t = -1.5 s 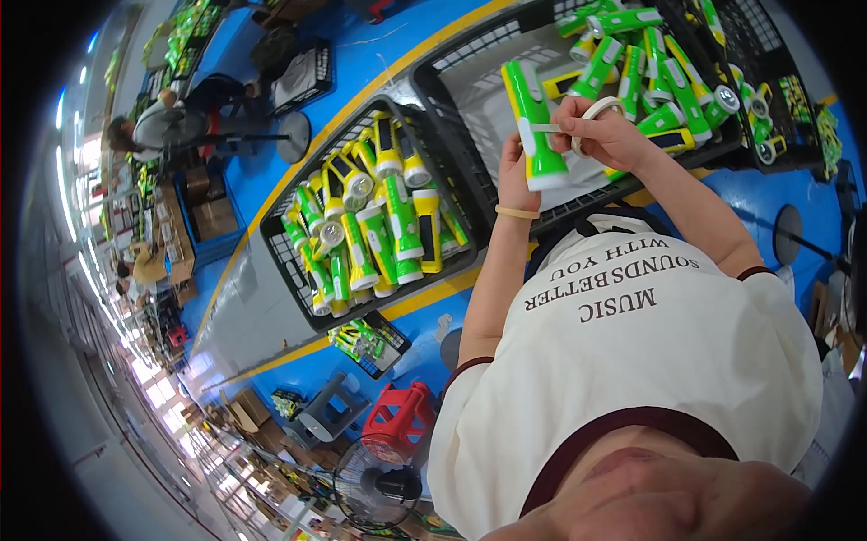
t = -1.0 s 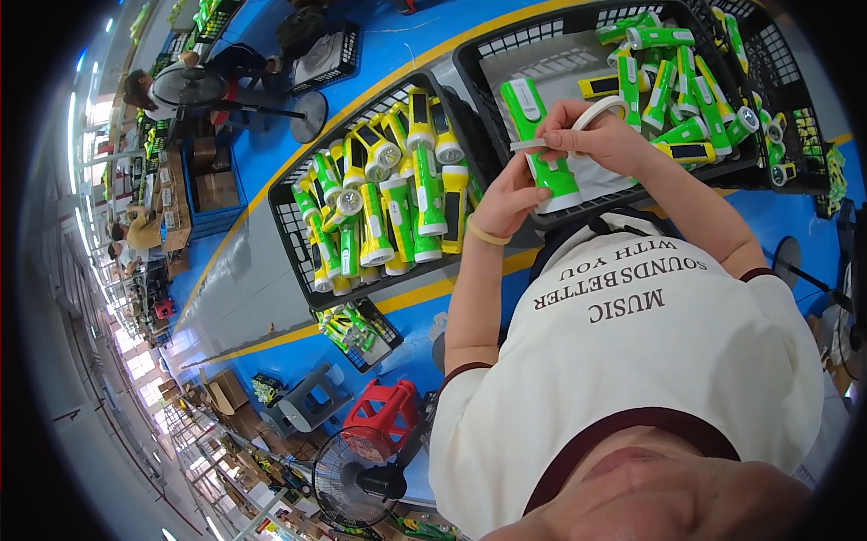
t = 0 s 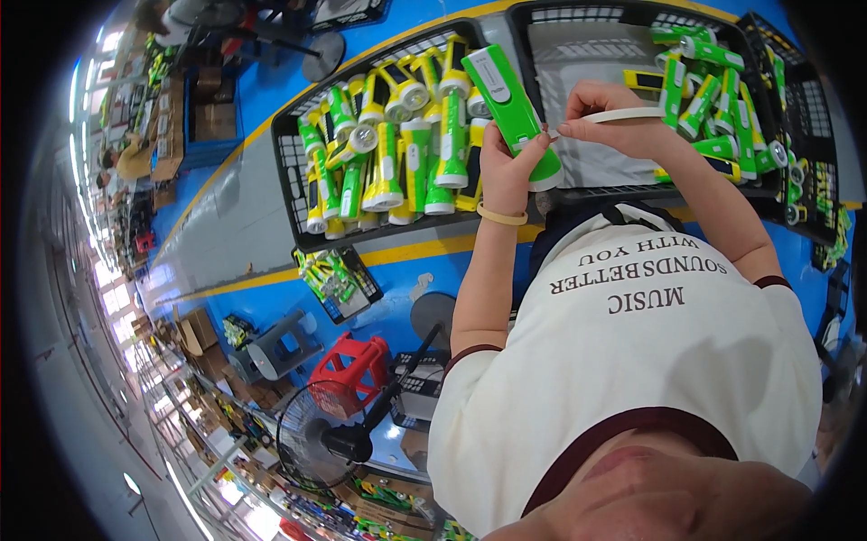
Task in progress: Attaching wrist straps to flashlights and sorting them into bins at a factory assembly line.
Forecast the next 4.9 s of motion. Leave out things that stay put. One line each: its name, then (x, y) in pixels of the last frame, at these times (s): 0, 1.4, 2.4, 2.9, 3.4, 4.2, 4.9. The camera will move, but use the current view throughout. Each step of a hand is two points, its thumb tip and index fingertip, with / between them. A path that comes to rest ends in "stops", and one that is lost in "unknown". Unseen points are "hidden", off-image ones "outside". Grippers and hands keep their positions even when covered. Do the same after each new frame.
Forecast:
white tape roll: (623, 115) (753, 192) (646, 99) (572, 108) (698, 130) (751, 169) (655, 121)
green and yellow flashlight: (648, 81) (652, 97) (554, 101) (472, 145) (330, 148) (331, 159) (331, 159)
green and yellow flashlight: (672, 89) (672, 89) (672, 89) (672, 89) (672, 89) (691, 111) (556, 87)
left hand: (540, 136)/(522, 115) (636, 115)/(634, 97) (542, 104)/(546, 85) (489, 119)/(481, 114) (347, 139)/(331, 146) (682, 131)/(678, 130) (545, 123)/(544, 96)
right hand: (566, 130)/(581, 126) (729, 159)/(730, 167) (573, 108)/(589, 107) (507, 114)/(520, 112) (658, 103)/(660, 114) (722, 145)/(717, 148) (591, 124)/(596, 128)

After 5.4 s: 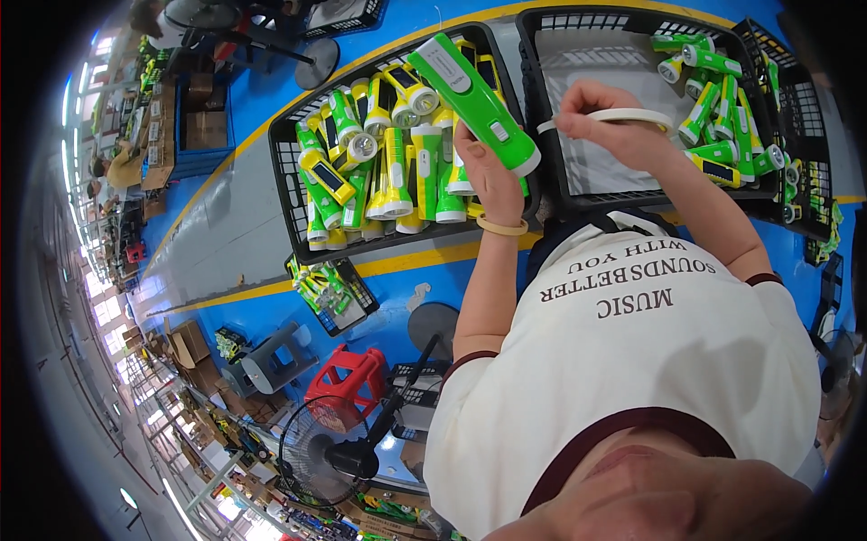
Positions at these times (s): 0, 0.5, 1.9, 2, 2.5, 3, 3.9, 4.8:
white tape roll: (630, 119) (589, 117) (716, 155) (724, 156) (750, 189) (754, 174) (739, 141) (720, 127)
green and yellow flashlight: (475, 104) (474, 111) (312, 155) (289, 156) (290, 149) stops
green and yellow flashlight: (714, 170) (714, 170) hidden hidden (702, 162) (706, 166) (617, 110) (621, 127)
left hand: (472, 144)/(478, 112) (479, 142)/(474, 112) (331, 168)/(312, 157) (306, 163)/(291, 155) (290, 205)/(280, 212) (676, 164)/(684, 141) (644, 120)/(631, 105) (639, 115)/(628, 101)
right hand: (560, 121)/(569, 126) (521, 130)/(538, 119) (680, 122)/(684, 133) (687, 122)/(691, 134) (724, 150)/(724, 158) (727, 146)/(728, 150) (700, 131)/(702, 135) (675, 122)/(675, 118)

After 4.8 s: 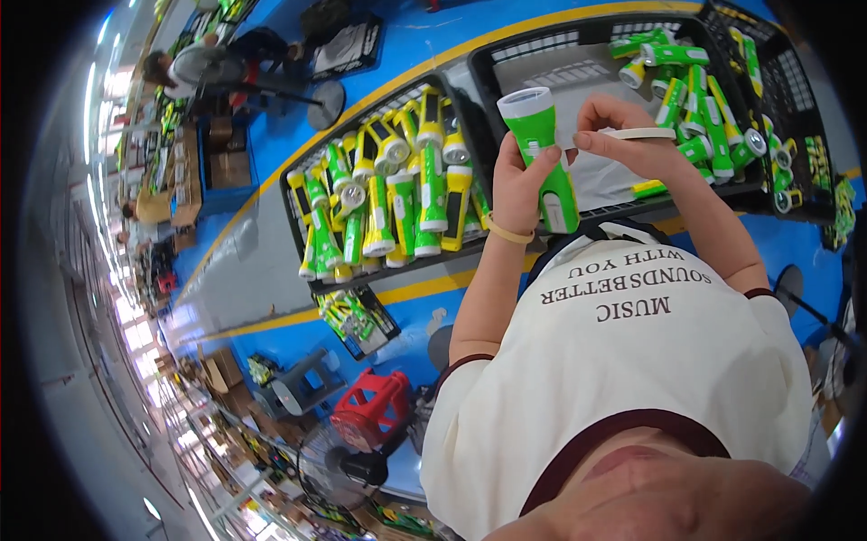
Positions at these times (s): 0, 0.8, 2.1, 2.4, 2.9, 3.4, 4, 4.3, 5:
white tape roll: (637, 134) (685, 149) (745, 178) (698, 148) (637, 151) (647, 143) (639, 135) (583, 149) (722, 168)
green and yellow flashlight: (540, 158) (323, 226) hidden hidden hidden hidden hidden hidden hidden
green and yellow flashlight: hidden hidden (654, 149) (589, 158) (561, 179) (556, 170) (559, 176) (519, 182) (413, 111)
left hand: (550, 144)/(544, 132) (355, 204)/(345, 189) (663, 146)/(658, 134) (556, 117)/(595, 130) (531, 142)/(556, 133) (504, 152)/(545, 126) (573, 156)/(562, 145) (501, 151)/(518, 151) (424, 105)/(410, 91)
right hand: (580, 144)/(588, 138) (643, 133)/(646, 139) (723, 143)/(720, 148) (655, 132)/(654, 137) (578, 165)/(586, 163) (586, 153)/(592, 157) (585, 147)/(595, 145) (532, 153)/(538, 156) (689, 139)/(689, 144)

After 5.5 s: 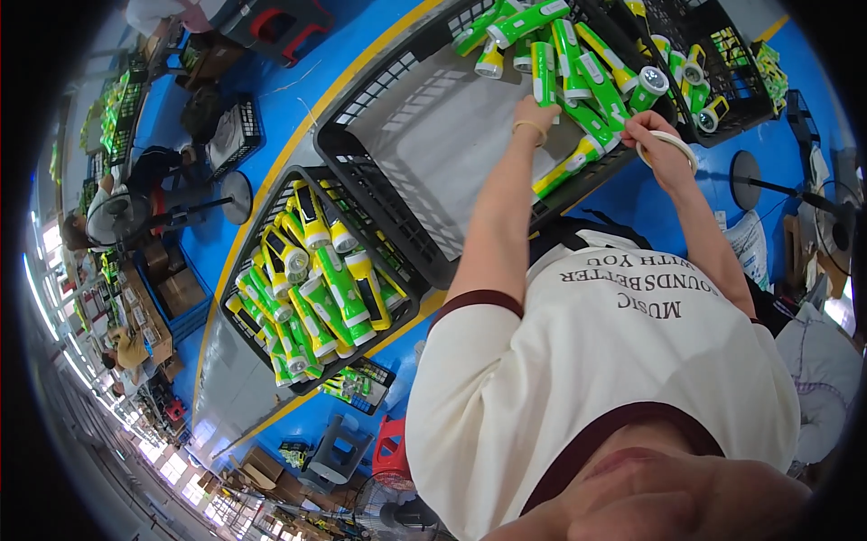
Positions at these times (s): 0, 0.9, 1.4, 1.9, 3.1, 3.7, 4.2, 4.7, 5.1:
white tape roll: (671, 149) (464, 208) (429, 213) (445, 186) (656, 156) (503, 174) (454, 170) (641, 129) (680, 162)
green and yellow flashlight: (545, 77) (369, 222) (360, 236) (371, 234) hidden hidden hidden hidden hidden
green and yellow flashlight: (566, 168) (566, 168) (566, 168) (566, 168) (529, 158) (429, 239) (314, 262) hidden hidden
left hand: (555, 111)/(540, 106) (389, 256)/(382, 223) (354, 259)/(376, 230) (390, 238)/(392, 220) (527, 143)/(535, 138) (402, 235)/(416, 208) (280, 262)/(295, 244) (343, 114)/(332, 111) (527, 38)/(519, 18)
right hand: (633, 122)/(631, 125) (410, 243)/(421, 233) (381, 251)/(397, 229) (401, 225)/(417, 219) (618, 136)/(614, 139) (440, 207)/(460, 186) (398, 185)/(411, 185) (608, 93)/(609, 101) (653, 129)/(653, 137)

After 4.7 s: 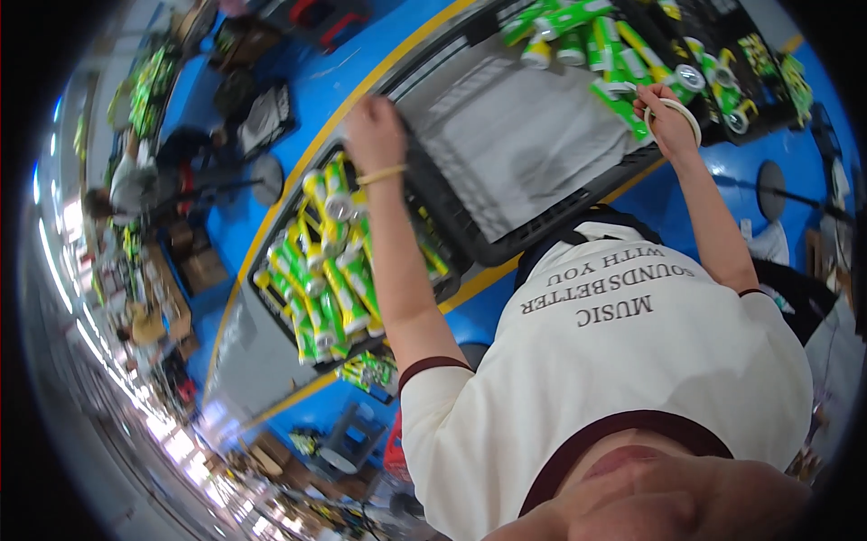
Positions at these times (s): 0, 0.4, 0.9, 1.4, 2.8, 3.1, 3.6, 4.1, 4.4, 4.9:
white tape roll: (675, 122) (711, 154) (656, 121) (545, 170) (714, 158) (722, 171) (626, 140) (581, 179) (557, 174) (504, 176)
green and yellow flashlight: (572, 16) (573, 13) (553, 77) (428, 177) hidden hidden hidden hidden hidden hidden
green and yellow flashlight: (539, 49) (539, 49) (539, 49) (539, 49) (537, 45) (551, 80) (512, 141) (480, 201) (461, 203) (389, 227)
left hand: (387, 98)/(374, 96) (561, 33)/(552, 14) (544, 99)/(555, 98) (439, 216)/(432, 184) (542, 64)/(522, 51) (559, 104)/(545, 100) (550, 173)/(521, 143) (487, 234)/(481, 183) (462, 224)/(467, 192) (393, 233)/(398, 222)
right hand: (643, 86)/(644, 94) (685, 122)/(685, 130) (614, 109)/(610, 116) (478, 205)/(494, 192) (688, 124)/(686, 140) (696, 140)/(694, 153) (583, 129)/(578, 142) (519, 219)/(539, 215) (493, 215)/(520, 207) (450, 197)/(465, 196)

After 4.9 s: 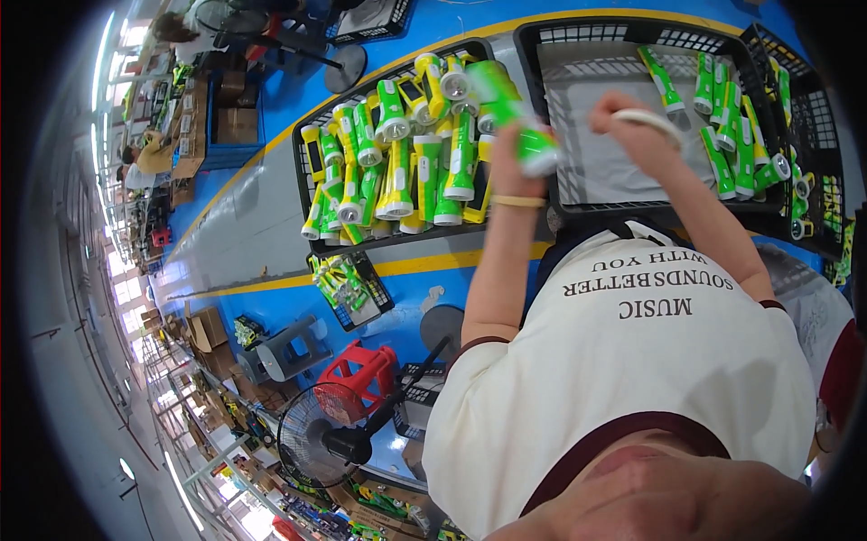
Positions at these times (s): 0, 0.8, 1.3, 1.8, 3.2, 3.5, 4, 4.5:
white tape roll: (648, 126) (750, 194) (773, 194) (737, 144) (712, 152) (789, 221) (792, 228) (739, 148)
green and yellow flashlight: (661, 80) (661, 80) (699, 104) (672, 89) (338, 124) hidden hidden hidden
green and yellow flashlight: (717, 162) (717, 162) (717, 162) (717, 162) (717, 162) (717, 162) (737, 153) (672, 102)
left hand: (514, 122)/(519, 118) (655, 95)/(633, 79) (679, 109)/(676, 107) (649, 115)/(647, 94) (338, 119)/(323, 120) (684, 131)/(683, 125) (745, 179)/(735, 161) (668, 122)/(663, 97)
right hand: (595, 115)/(604, 124) (721, 158)/(718, 169) (752, 161)/(747, 172) (688, 128)/(689, 140) (674, 124)/(678, 137) (775, 176)/(768, 184) (780, 194)/(774, 197) (700, 142)/(700, 153)

